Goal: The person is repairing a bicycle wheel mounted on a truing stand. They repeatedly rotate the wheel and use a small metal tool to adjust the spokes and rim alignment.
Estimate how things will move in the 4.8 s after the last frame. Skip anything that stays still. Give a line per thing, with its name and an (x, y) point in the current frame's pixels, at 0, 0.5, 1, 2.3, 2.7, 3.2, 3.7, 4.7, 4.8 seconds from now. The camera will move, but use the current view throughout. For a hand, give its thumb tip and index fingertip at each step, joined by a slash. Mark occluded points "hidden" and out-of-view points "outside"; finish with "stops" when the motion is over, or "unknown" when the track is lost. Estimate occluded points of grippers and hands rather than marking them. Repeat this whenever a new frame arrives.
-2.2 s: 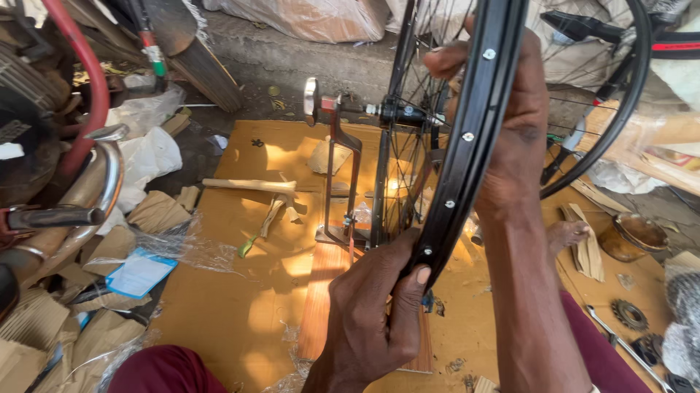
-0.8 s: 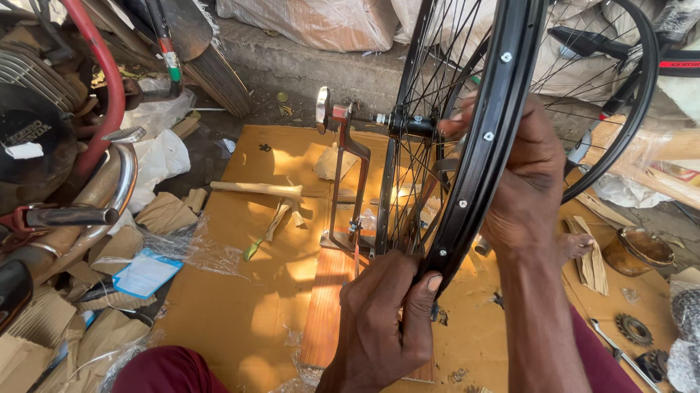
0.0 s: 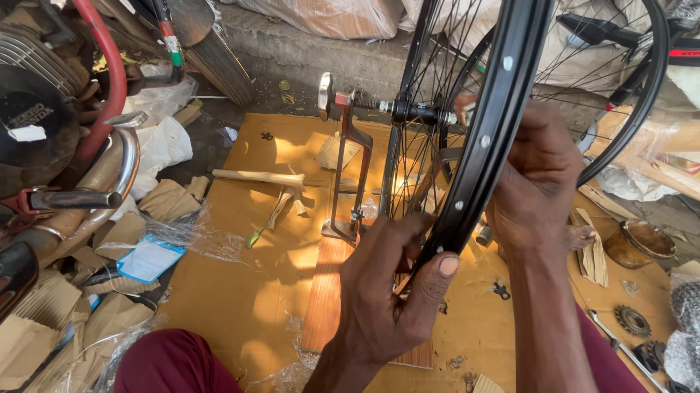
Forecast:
small round metal spoke wrench: (468, 112) (465, 116) (474, 84) hidden (457, 120) (461, 111) (466, 102) hidden hidden
left hand: (446, 252)/(430, 223) (440, 248)/(428, 261) (447, 235)/(439, 245) (447, 236)/(433, 251) (442, 242)/(439, 225) (443, 245)/(439, 239) (453, 229)/(450, 226) (442, 242)/(438, 237) (442, 242)/(441, 236)
right hand: (474, 129)/(487, 108) (449, 123)/(486, 109) (484, 96)/(508, 111) (473, 121)/(500, 132) (477, 115)/(451, 108) (458, 134)/(472, 109) (465, 119)/(490, 119) (443, 106)/(495, 140) (443, 106)/(492, 145)

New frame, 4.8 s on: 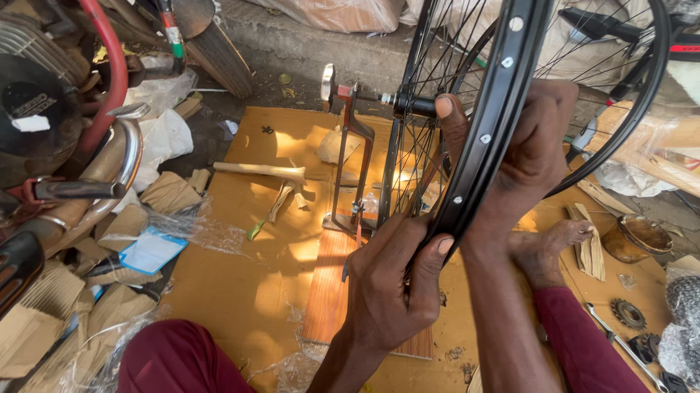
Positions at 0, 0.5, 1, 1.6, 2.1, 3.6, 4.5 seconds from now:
black spoked bicycle wheel: (448, 109) (450, 136) (440, 183) (448, 182) (457, 175) (462, 168) (462, 164)
small round metal spoke wrench: hidden (537, 153) (451, 325) (410, 350) stops
left hand: (443, 234)/(442, 228) (414, 259)/(409, 256) (368, 213)/(381, 218) (469, 243)/(414, 232) (474, 244)/(419, 237) (467, 243)/(422, 242) (475, 236)/(427, 241)
right hand: (445, 99)/(493, 138) (516, 159)/(532, 168) (439, 329)/(444, 332) (399, 357)/(410, 358) (397, 360)/(409, 362) stops

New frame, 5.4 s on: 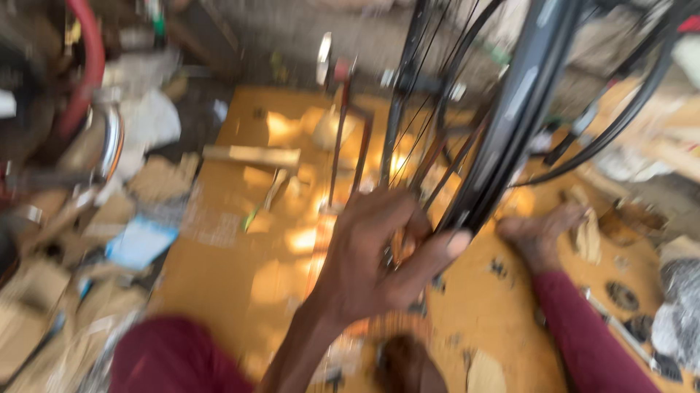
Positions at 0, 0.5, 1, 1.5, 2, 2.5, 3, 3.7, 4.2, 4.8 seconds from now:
left hand: (456, 239)/(415, 247) (342, 24)/(313, 12) (347, 46)/(328, 84) (352, 49)/(330, 86) (385, 56)/(359, 70) (384, 73)/(326, 94) (350, 73)/(328, 92) (346, 77)/(324, 93) (342, 79)/(326, 91) (342, 76)/(328, 84)
right hand: (429, 295)/(440, 295) (586, 99)/(571, 116) (509, 87)/(498, 104) (504, 118)/(490, 126) (508, 74)/(494, 100) (538, 64)/(524, 72) (553, 118)/(527, 141) (535, 59)/(586, 23) (562, 67)/(611, 28) (557, 66)/(621, 28)

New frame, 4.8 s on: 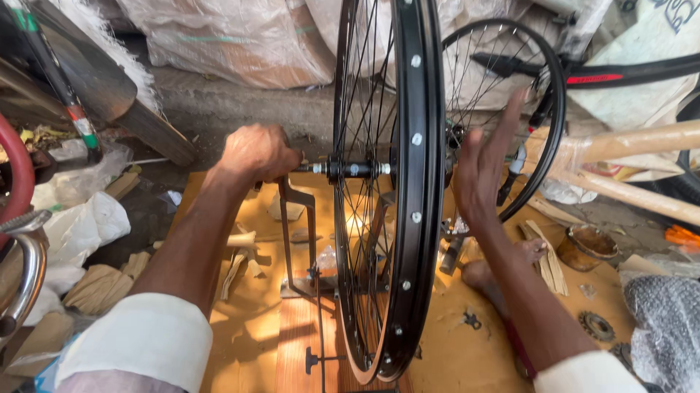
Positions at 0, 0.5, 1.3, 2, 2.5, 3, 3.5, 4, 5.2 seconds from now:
black spoked bicycle wheel: (374, 170) (392, 173) (375, 192) (367, 197) (338, 131) (338, 121) (384, 124) (418, 118) (422, 125)
left hand: (288, 155)/(277, 163) (284, 148)/(281, 165) (292, 147)/(282, 156) (304, 145)/(294, 144) (298, 151)/(289, 154) (294, 149)/(279, 157) (298, 154)/(276, 157) (301, 156)/(278, 162) unknown
right hand: (474, 131)/(521, 92) (452, 209)/(481, 173) (457, 207)/(445, 171) (425, 171)/(431, 148) (364, 114)/(368, 37) (381, 89)/(386, 33) (459, 87)/(478, 50) (471, 132)/(509, 67) (475, 245)/(518, 235)

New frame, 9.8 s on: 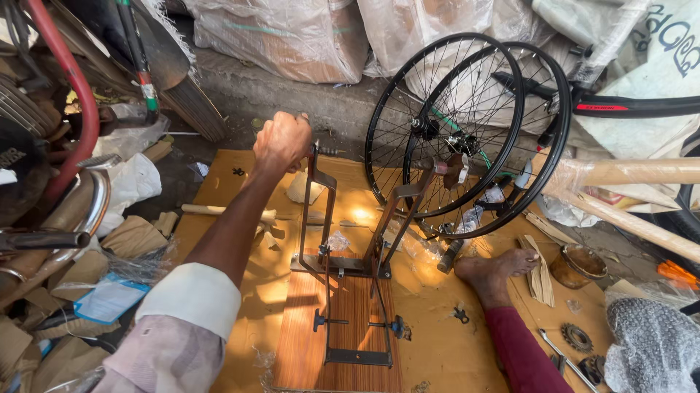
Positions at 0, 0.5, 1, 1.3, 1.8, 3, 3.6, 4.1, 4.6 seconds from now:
black bicycle wheel with wide hub: hidden hidden (629, 229) (496, 219) (416, 199) (346, 175) (441, 167) (431, 170) (428, 170)
left hand: (305, 107)/(300, 138) (309, 106)/(304, 135) (312, 108)/(303, 128) (309, 108)/(297, 123) (303, 108)/(300, 139) (302, 109)/(305, 143) (307, 113)/(303, 131) stops
right hand: (480, 241)/(514, 253) (479, 239)/(507, 253) (654, 235)/(592, 235) (530, 189)/(497, 193) (422, 165)/(393, 179) (330, 182)/(370, 113) (435, 87)/(423, 93) (419, 93)/(413, 105) (423, 93)/(412, 102)

